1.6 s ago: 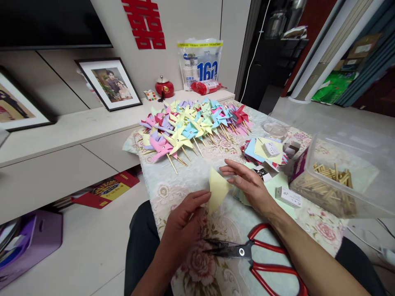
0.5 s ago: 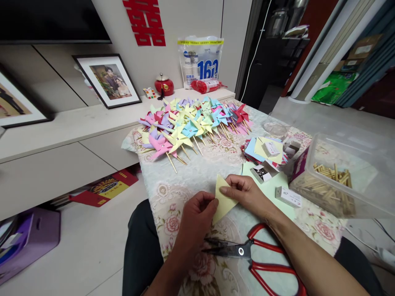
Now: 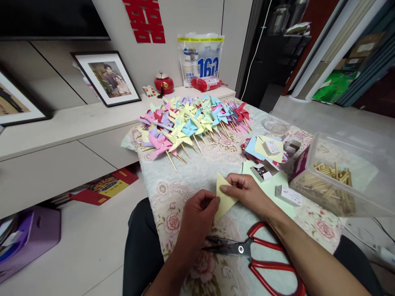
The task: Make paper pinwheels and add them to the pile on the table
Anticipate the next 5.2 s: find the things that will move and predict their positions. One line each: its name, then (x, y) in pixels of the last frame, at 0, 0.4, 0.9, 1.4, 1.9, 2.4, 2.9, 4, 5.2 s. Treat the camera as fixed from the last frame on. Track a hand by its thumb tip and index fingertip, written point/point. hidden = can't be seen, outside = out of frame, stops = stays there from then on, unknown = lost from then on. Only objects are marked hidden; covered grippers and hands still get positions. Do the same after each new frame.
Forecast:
yellow paper square: (223, 197) (224, 193) (221, 191) (220, 192) (211, 193) (204, 197) (203, 199) (202, 200) (205, 203)
left hand: (220, 198)/(218, 204) (216, 201)/(218, 203) (214, 200)/(220, 197) (213, 195)/(209, 195) (205, 203)/(212, 201) (197, 226)/(209, 208) (199, 227)/(210, 209) (196, 229)/(208, 211) (200, 209)/(190, 184)
right hand: (218, 189)/(228, 195) (219, 189)/(228, 194) (220, 188)/(213, 180) (217, 195)/(215, 191) (227, 183)/(217, 178) (221, 203)/(208, 206) (217, 202)/(207, 201) (214, 203)/(204, 202) (216, 208)/(208, 198)

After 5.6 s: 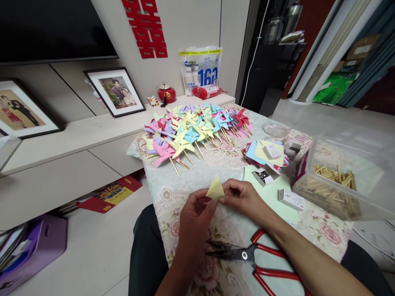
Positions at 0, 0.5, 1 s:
yellow paper square: (215, 190) (228, 182) (226, 176)
left hand: (215, 200)/(210, 192) (226, 179)/(226, 180) (232, 178)/(229, 176)
right hand: (216, 200)/(221, 199) (232, 179)/(232, 175) (233, 175)/(235, 175)

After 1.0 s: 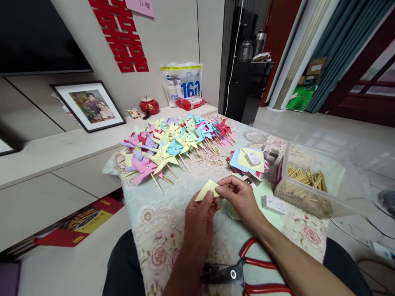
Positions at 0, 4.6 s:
yellow paper square: (209, 190) (200, 201)
red-handled scissors: (244, 275) (252, 265)
left hand: (214, 191)/(212, 189) (196, 197)/(197, 199)
right hand: (215, 188)/(218, 187) outside/(259, 295)

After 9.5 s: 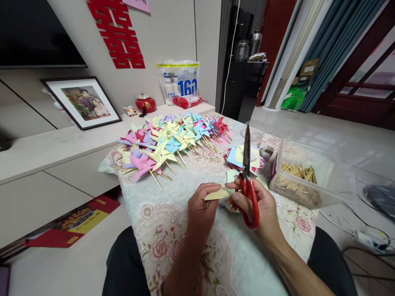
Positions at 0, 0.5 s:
yellow paper square: (218, 195) (227, 203)
left hand: (218, 194)/(221, 190) (213, 187)/(216, 180)

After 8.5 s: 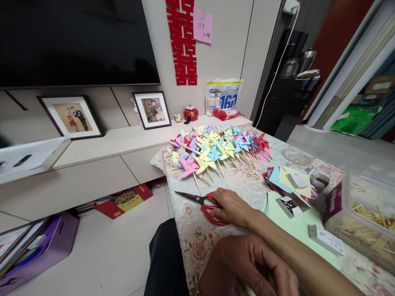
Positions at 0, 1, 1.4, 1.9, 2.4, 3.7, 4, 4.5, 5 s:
yellow paper square: hidden (257, 208) (263, 216) (264, 213) (264, 211) (265, 216) (267, 201) (260, 208) (263, 200)
left hand: outside (252, 198)/(252, 202) (261, 204)/(259, 200) (262, 207)/(257, 208) (261, 208)/(252, 202) (260, 204)/(255, 203) (265, 206)/(262, 202) (262, 205)/(257, 198) (255, 200)/(255, 199)
right hand: (213, 212)/(214, 209) (261, 202)/(256, 197) (265, 204)/(259, 198) (271, 193)/(259, 200) (273, 195)/(260, 200) (264, 213)/(254, 188) (270, 201)/(261, 188) (266, 206)/(256, 198) (269, 198)/(264, 190)

